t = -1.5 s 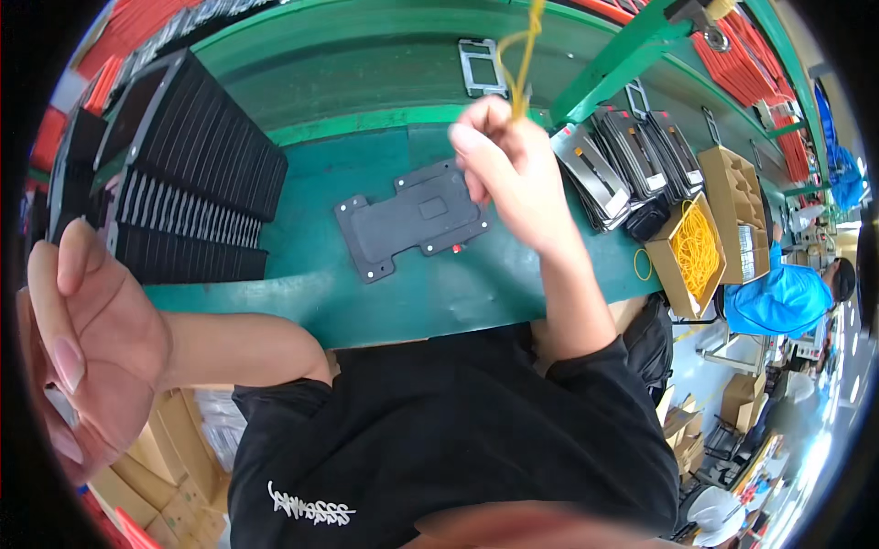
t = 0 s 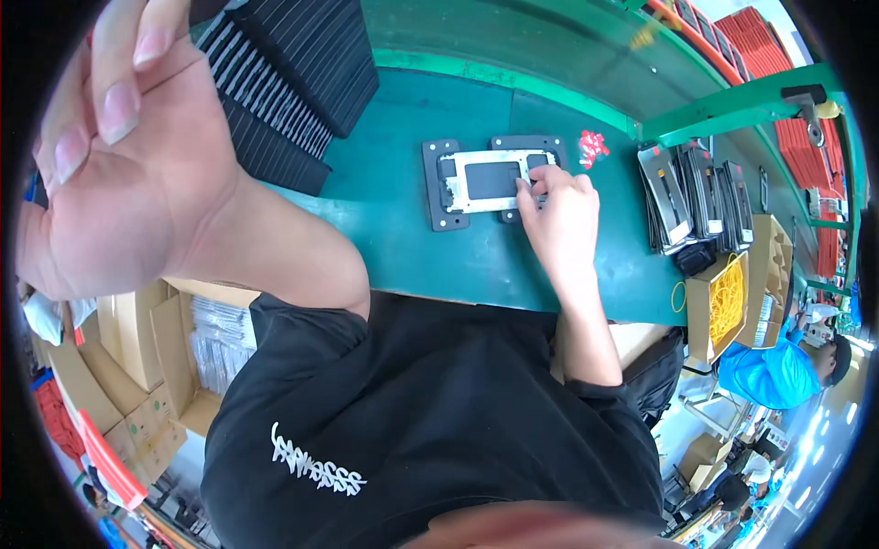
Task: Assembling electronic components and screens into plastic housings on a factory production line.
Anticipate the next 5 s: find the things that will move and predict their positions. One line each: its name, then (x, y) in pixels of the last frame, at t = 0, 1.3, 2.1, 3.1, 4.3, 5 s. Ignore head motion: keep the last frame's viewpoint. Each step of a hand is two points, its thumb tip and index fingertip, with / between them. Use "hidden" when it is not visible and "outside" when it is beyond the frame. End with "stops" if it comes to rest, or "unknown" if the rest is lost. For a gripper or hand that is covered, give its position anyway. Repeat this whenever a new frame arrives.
black phone screen: (665, 195) (620, 224) (511, 241) (516, 176) stops
left hand: (61, 143)/(84, 79) (499, 266)/(502, 209) (499, 292)/(506, 221) (475, 202)/(465, 112) (485, 206)/(495, 135) (480, 204)/(489, 142)
right hand: (525, 185)/(536, 182) (615, 255)/(622, 241) (600, 195)/(596, 197) (584, 130)/(569, 123) (539, 179)/(551, 133) (539, 181)/(552, 132)

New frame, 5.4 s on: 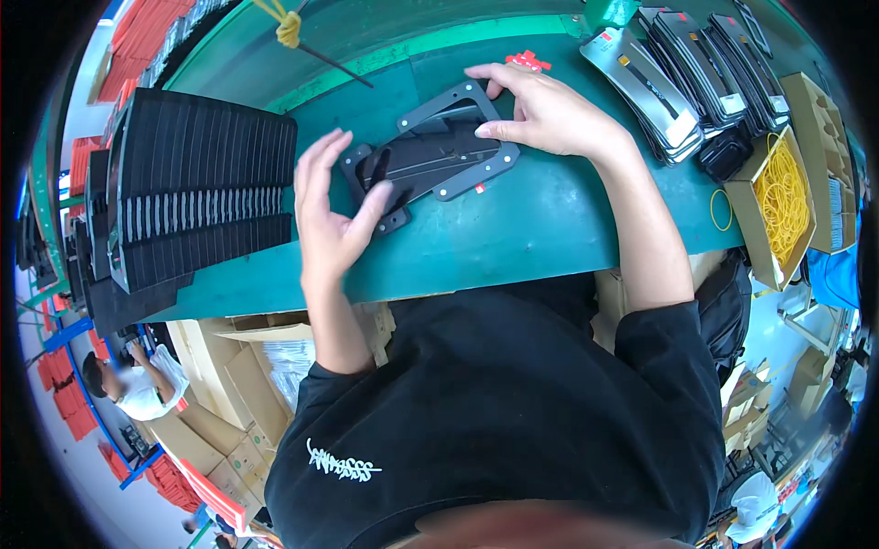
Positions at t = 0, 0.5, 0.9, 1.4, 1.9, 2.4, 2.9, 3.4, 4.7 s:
thin metal tool on yellow cord: (330, 63) (338, 61) (345, 58) (358, 55) (385, 213) (423, 221) (408, 220) (398, 222) outside
black fixture tray: (430, 156) (432, 157) (436, 156) (437, 154) (430, 136) (440, 152) (167, 166) (146, 150) (147, 160)
black phone screen: (431, 155) (433, 157) (438, 155) (441, 150) (430, 128) (439, 143) (163, 158) (143, 145) (140, 164)
left hand: (387, 190)/(350, 138) (388, 215)/(371, 157) (391, 214)/(378, 156) (411, 229)/(385, 158) (391, 213)/(368, 150) (418, 226)/(382, 165) (190, 254)/(122, 233) (146, 226)/(113, 222) (414, 238)/(361, 159)
right hand: (481, 135)/(470, 75) (495, 157)/(463, 99) (504, 154)/(463, 103) (323, 18)/(330, 38) (413, 215)/(439, 228) (439, 222)/(455, 247) (433, 231)/(458, 251) (430, 231)/(456, 250) outside

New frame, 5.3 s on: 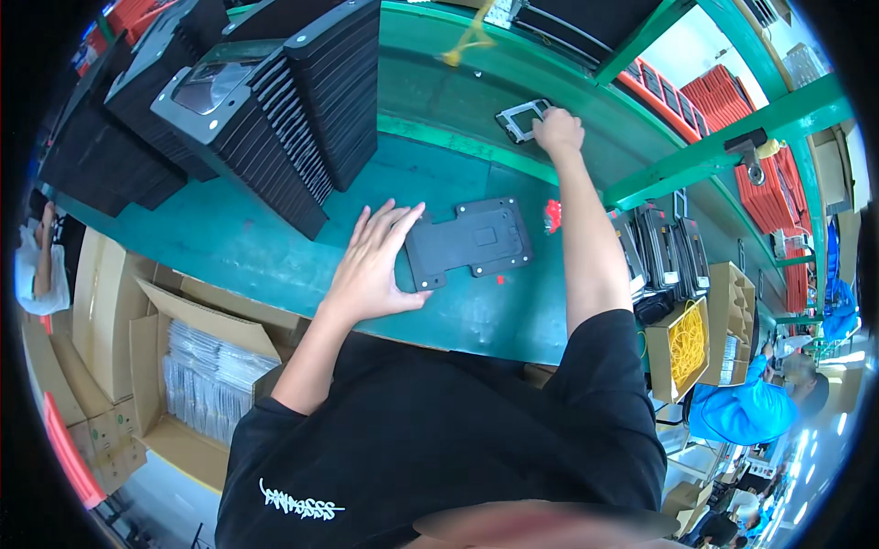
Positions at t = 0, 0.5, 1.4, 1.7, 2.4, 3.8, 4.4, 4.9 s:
silver phone midframe: (525, 121) (474, 227) (449, 226) (449, 226) (449, 226) (449, 226) (449, 226) hidden
black phone screen: (622, 254) (622, 254) (618, 240) (620, 245) (462, 280) (461, 221) (480, 210) (469, 226)
left hand: (421, 288)/(421, 204) (428, 289)/(412, 193) (404, 259)/(407, 207) (409, 268)/(413, 224) (467, 352)/(470, 273) (444, 247)/(443, 189) (464, 234)/(475, 180) (451, 251)/(468, 196)
right hand: (539, 121)/(548, 116) (502, 221)/(513, 222) (617, 260)/(628, 252) (618, 274)/(626, 265) (498, 312)/(500, 276) (549, 194)/(541, 184) (522, 205)/(519, 193) (504, 231)/(518, 194)

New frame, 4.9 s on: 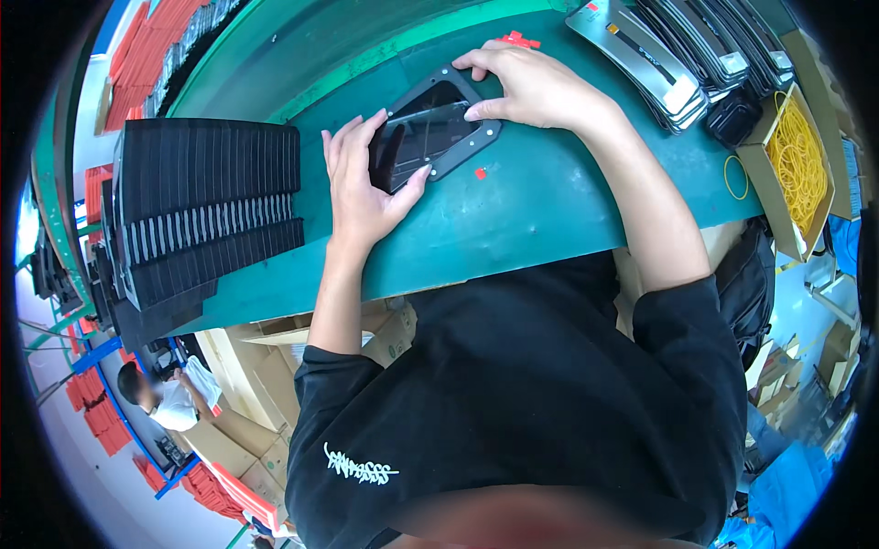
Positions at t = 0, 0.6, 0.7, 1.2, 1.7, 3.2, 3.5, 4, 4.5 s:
black fixture tray: (431, 130) (431, 130) (431, 130) (422, 138) (244, 168) (191, 123) (191, 123) (178, 154) (207, 107)
black phone screen: (426, 135) (420, 140) (421, 140) (420, 140) (254, 159) (190, 115) (190, 115) (176, 149) (205, 100)
stack of black trays loaded with screens: (206, 206) (206, 206) (206, 206) (206, 206) (206, 206) (249, 143) (240, 150) (218, 166) (245, 107)
stack of empty black trays: hidden hidden hidden hidden hidden (151, 244) (154, 223) (173, 255) (273, 259)
left hand: (423, 173)/(386, 115) (388, 166)/(344, 111) (378, 177)/(340, 123) (393, 208)/(371, 143) (260, 245)/(223, 210) (237, 241)/(202, 273) (214, 198)/(177, 273) (245, 238)/(203, 311) (340, 317)/(337, 302)
right hand: (474, 110)/(462, 61) (481, 121)/(454, 76) (484, 125)/(457, 81) (488, 123)/(457, 81) (487, 86)/(473, 66) (426, 186)/(419, 111) (408, 190)/(408, 97) (391, 224)/(396, 107) (386, 171)/(378, 107)

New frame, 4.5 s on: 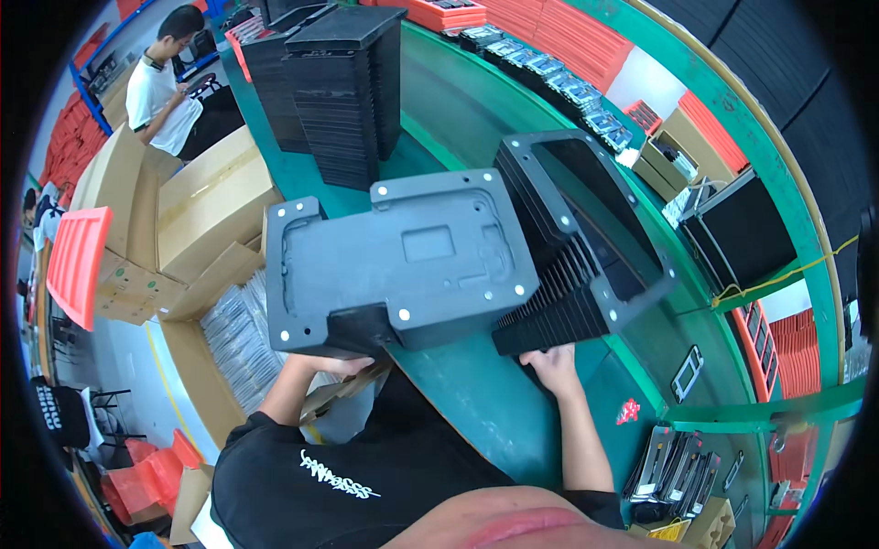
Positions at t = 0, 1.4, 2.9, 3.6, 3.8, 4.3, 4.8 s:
black fixture tray: (588, 224) (415, 51) stops
black phone screen: (593, 220) (417, 48) stops
stack of black trays loaded with screens: (574, 247) (408, 121) stops
stack of empty black trays: (398, 268) (575, 311) (609, 335) stops
black cover plates: (346, 30) (346, 30) (343, 29) (337, 33) (335, 35) (340, 31) (303, 38)
left hand: (362, 356)/(371, 344) (469, 367)/(471, 263) (364, 45)/(346, 48) (363, 48)/(343, 16) (361, 52)/(343, 13) (361, 54)/(341, 49) (339, 31)/(307, 44)
right hand: (511, 353)/(546, 315) (573, 293)/(560, 279) unknown

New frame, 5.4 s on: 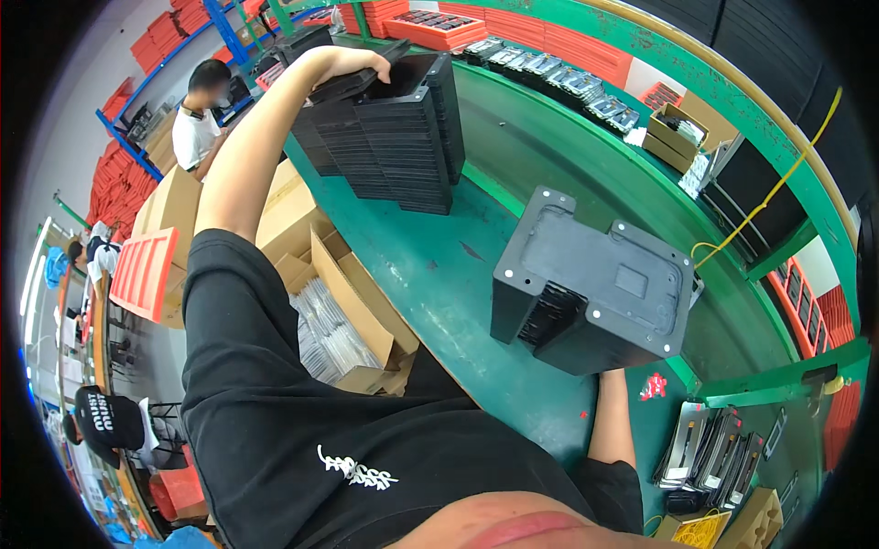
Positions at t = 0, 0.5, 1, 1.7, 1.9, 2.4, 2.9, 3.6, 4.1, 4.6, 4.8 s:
silver phone midframe: (696, 288) (696, 288) (696, 288) (685, 287) (722, 288) (607, 284) (596, 276) stops
black phone screen: (684, 442) (684, 442) (684, 442) (684, 442) (684, 442) (684, 442) (685, 439) (687, 436) (565, 464) (530, 454) (540, 425)
stack of empty black trays: (591, 285) (591, 285) (591, 285) (591, 285) (582, 300) (572, 310) (585, 310) (576, 301) stops
black cover plates: (357, 77) (404, 72) (404, 70) (404, 68) (404, 68) (404, 68) (404, 68) (404, 68) (404, 68) hidden hidden
left hand: (387, 81)/(370, 85) (434, 94)/(409, 105) (530, 88)/(527, 70) (497, 348)/(490, 183) (531, 332)/(500, 172) (543, 325)/(506, 165) (542, 326)/(502, 174) (473, 387)/(482, 378) (553, 491)/(601, 426) (517, 461)/(563, 432) (526, 445)/(558, 407)

